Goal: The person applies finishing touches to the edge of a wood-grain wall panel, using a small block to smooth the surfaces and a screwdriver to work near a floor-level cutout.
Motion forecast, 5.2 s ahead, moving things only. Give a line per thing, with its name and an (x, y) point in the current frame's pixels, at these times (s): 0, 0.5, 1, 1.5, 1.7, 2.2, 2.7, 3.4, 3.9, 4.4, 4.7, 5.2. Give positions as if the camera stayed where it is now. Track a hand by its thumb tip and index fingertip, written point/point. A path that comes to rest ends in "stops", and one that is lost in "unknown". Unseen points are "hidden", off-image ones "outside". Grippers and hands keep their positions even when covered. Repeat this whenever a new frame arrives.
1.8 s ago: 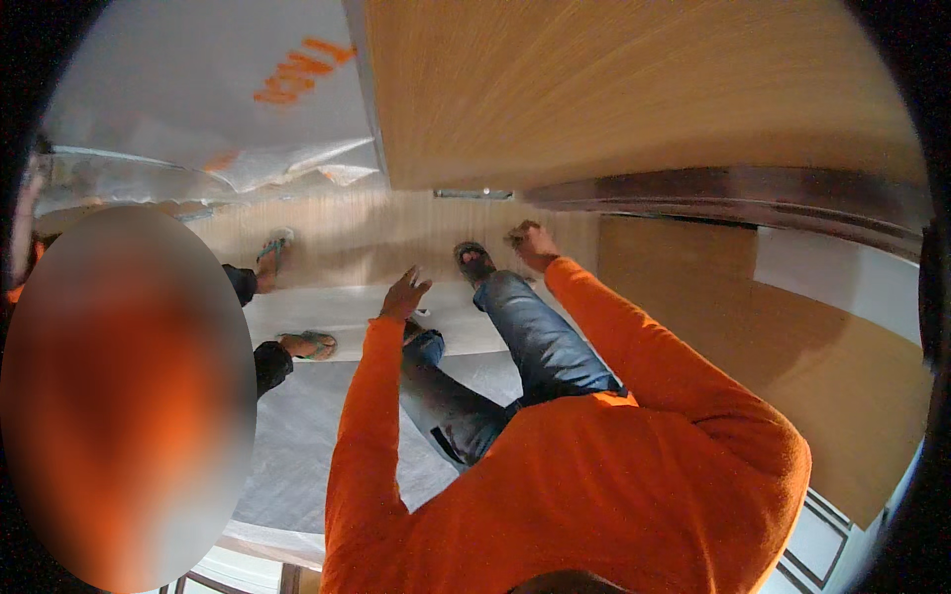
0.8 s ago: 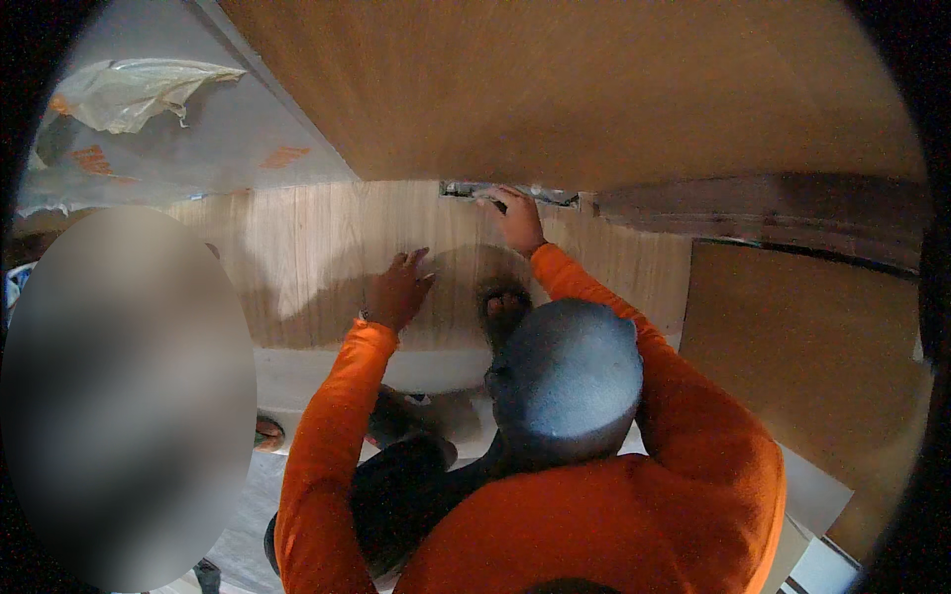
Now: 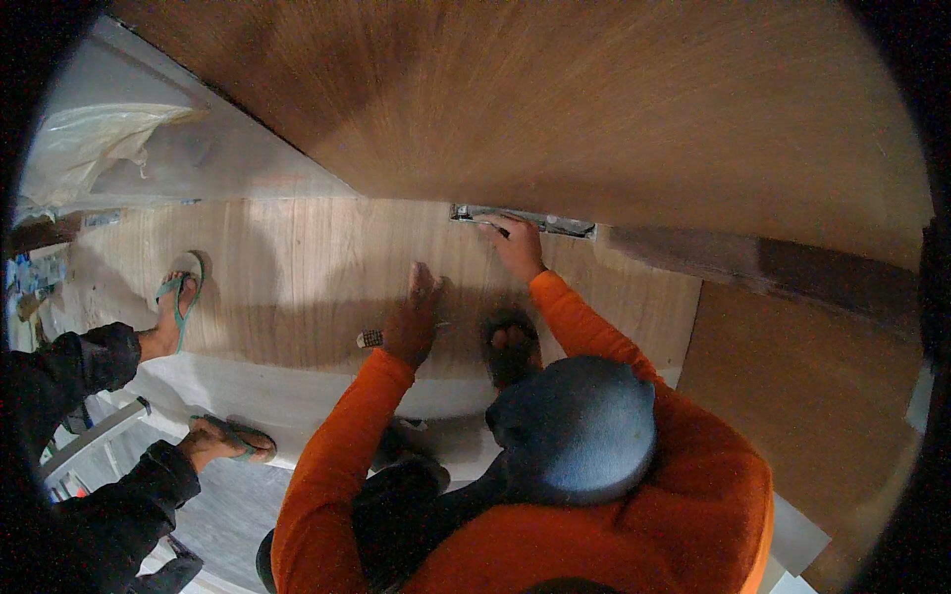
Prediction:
small silver wrench: (487, 223) (488, 218) (473, 220) (468, 217) (458, 217) (473, 220) (466, 217) (477, 211) (482, 213) (486, 214) (473, 213) (471, 212)
right hand: (482, 227)/(482, 218) (482, 222)/(483, 216) (470, 223)/(469, 211) (467, 222)/(464, 211) (458, 226)/(455, 214) (474, 225)/(470, 216) (462, 224)/(462, 215) (475, 214)/(472, 203) (461, 222)/(458, 217) (495, 220)/(493, 210) (475, 217)/(473, 208) (468, 219)/(467, 211)

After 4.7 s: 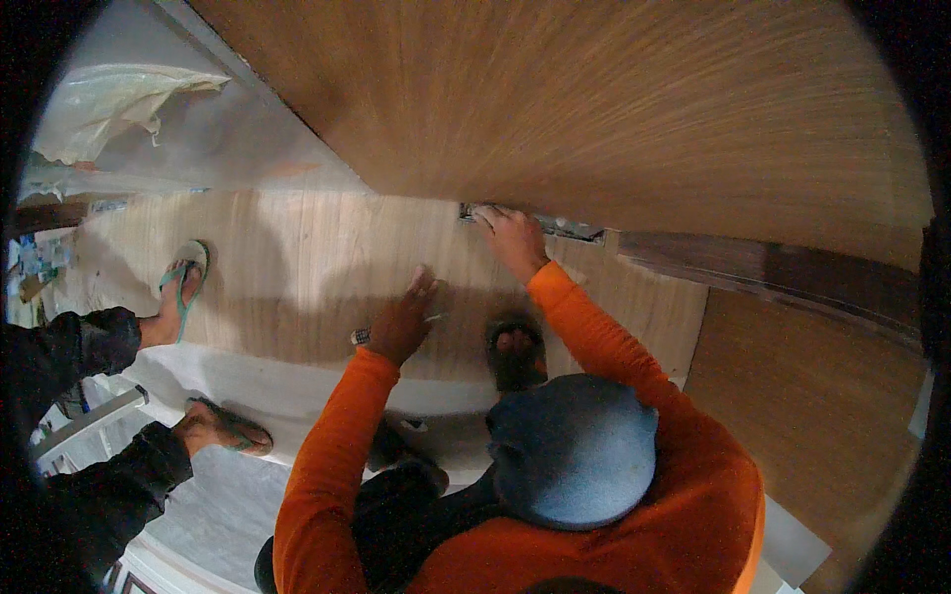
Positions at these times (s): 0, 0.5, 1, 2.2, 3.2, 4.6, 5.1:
right hand: (481, 222)/(480, 213) (475, 224)/(474, 216) (472, 223)/(471, 213) (464, 222)/(464, 212) (468, 221)/(465, 209) (461, 223)/(460, 215) (502, 229)/(498, 219)

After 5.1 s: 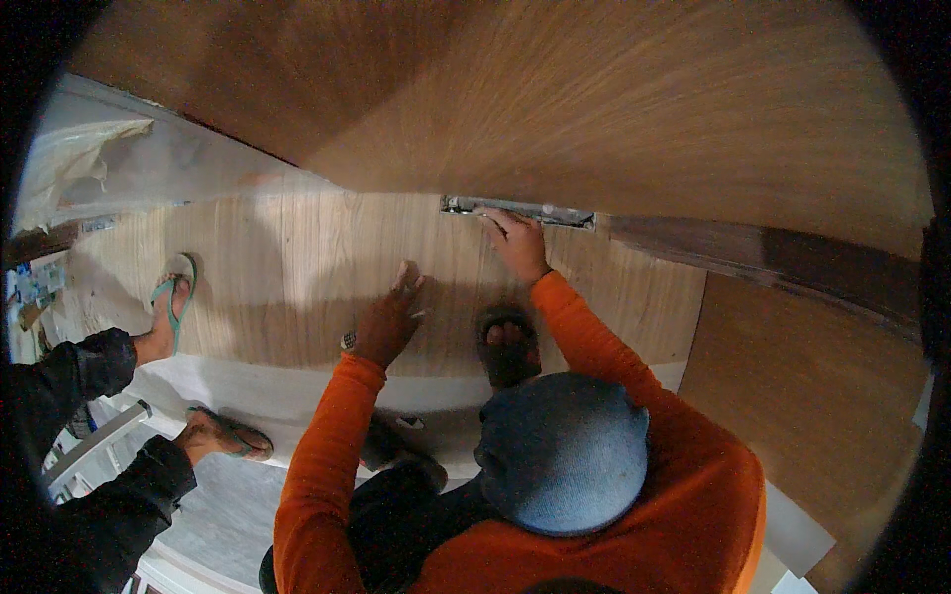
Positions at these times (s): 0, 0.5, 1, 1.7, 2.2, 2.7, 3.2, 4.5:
small silver wrench: (478, 215) (461, 207) (474, 215) (471, 207) (466, 212) (469, 204) (455, 206) (490, 206)
right hand: (485, 221)/(481, 210) (461, 215)/(456, 204) (478, 217)/(473, 208) (465, 211)/(465, 203) (469, 215)/(469, 205) (463, 210)/(461, 200) (451, 212)/(451, 203) (489, 211)/(486, 201)

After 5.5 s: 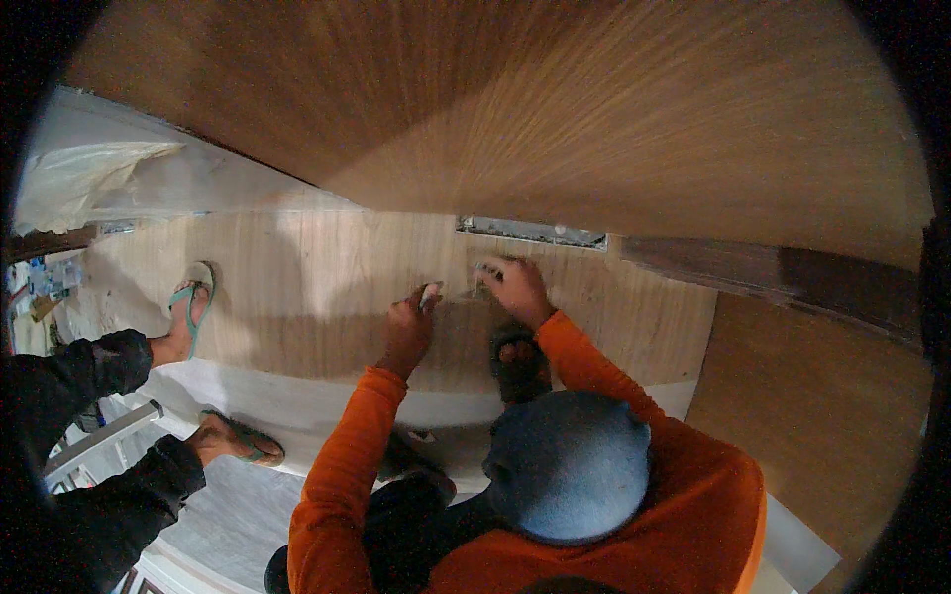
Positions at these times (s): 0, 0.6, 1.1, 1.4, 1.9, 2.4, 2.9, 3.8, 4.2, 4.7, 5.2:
screwdriver with stars-and-stripes handle: (429, 294) (530, 243) (510, 234) (500, 233) (503, 235) (538, 237) (545, 242) (511, 226) (547, 243) (479, 231) (478, 227)
left hand: (441, 296)/(437, 288) (464, 281)/(460, 264) (463, 311)/(455, 283) (460, 312)/(451, 284) (456, 314)/(448, 287) (450, 312)/(443, 286) (450, 310)/(445, 286) (454, 314)/(452, 289) (461, 325)/(461, 301) (474, 329)/(472, 299) (469, 332)/(471, 305)
right hand: (483, 271)/(486, 257) (531, 255)/(539, 235) (512, 241)/(527, 226) (500, 241)/(515, 226) (502, 244)/(519, 226) (517, 239)/(533, 228) (526, 241)/(541, 229) (515, 236)/(529, 222) (543, 248)/(556, 234) (475, 245)/(484, 219) (470, 239)/(481, 212)

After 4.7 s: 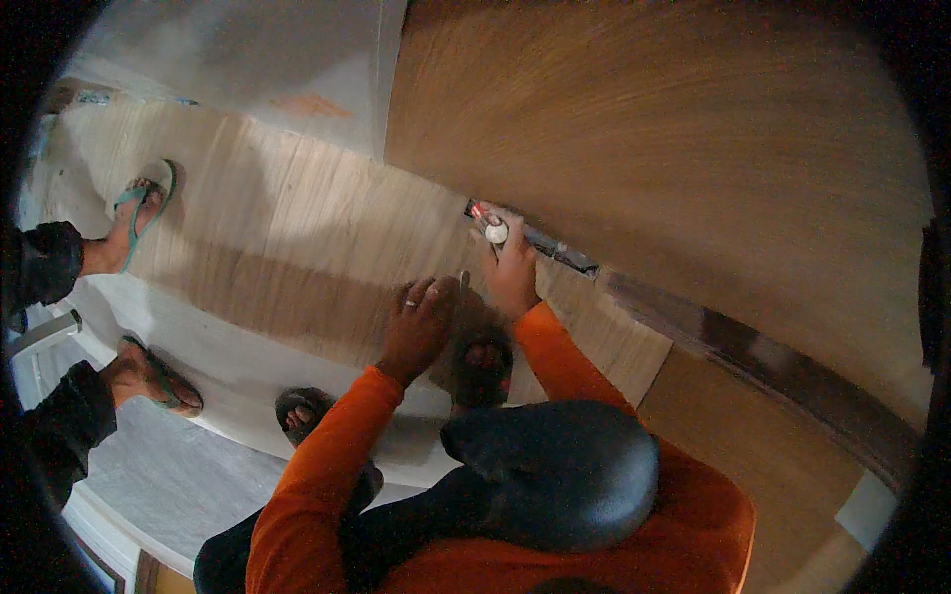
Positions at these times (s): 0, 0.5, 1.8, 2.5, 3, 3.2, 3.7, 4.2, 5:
screwdriver with stars-and-stripes handle: (487, 223) (489, 218) (486, 229) (529, 242) (520, 241) (516, 232) (533, 249) (515, 239) (594, 279)
left hand: (447, 317)/(454, 287) (441, 319)/(451, 293) (431, 328)/(441, 302) (424, 331)/(431, 307) (432, 327)/(439, 303) (431, 326)/(439, 302) (425, 323)/(431, 302) (429, 319)/(431, 298) (425, 313)/(431, 291)
right hand: (479, 235)/(496, 212) (478, 227)/(497, 205) (468, 237)/(489, 217) (510, 244)/(530, 232) (525, 247)/(530, 237) (524, 237)/(529, 232) (531, 250)/(550, 245) (515, 246)/(537, 235) (601, 281)/(608, 278)

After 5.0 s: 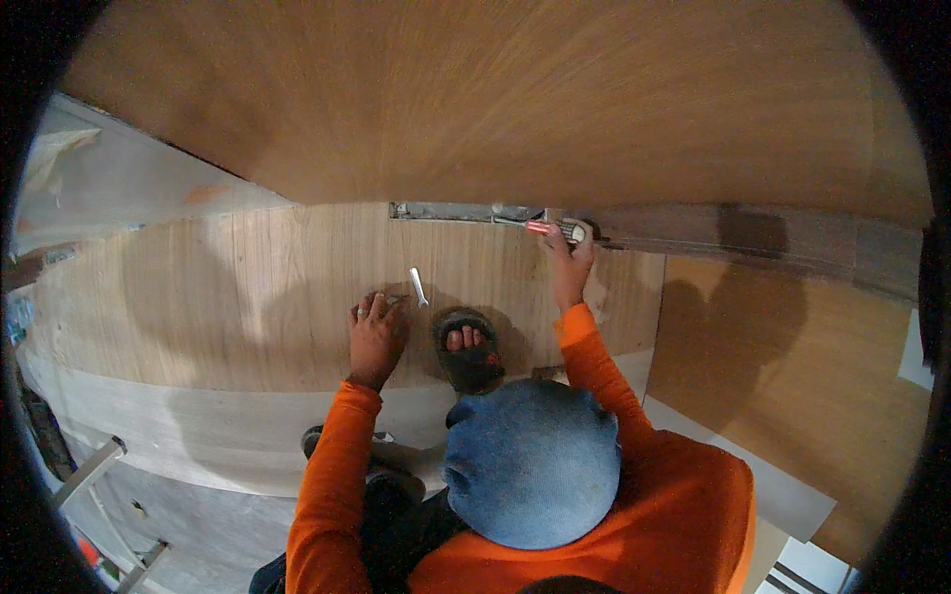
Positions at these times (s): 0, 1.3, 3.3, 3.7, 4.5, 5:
screwdriver with stars-and-stripes handle: (548, 229) (533, 230) (576, 227) (569, 213) (559, 227) (534, 230)
left hand: (402, 323)/(400, 302) (403, 333)/(402, 309) (518, 269)/(517, 240) (500, 262)/(500, 236) (477, 264)/(468, 235) (424, 244)/(415, 227)
right hand: (555, 227)/(563, 222) (528, 226)/(545, 222) (566, 224)/(577, 222) (545, 224)/(561, 221) stops

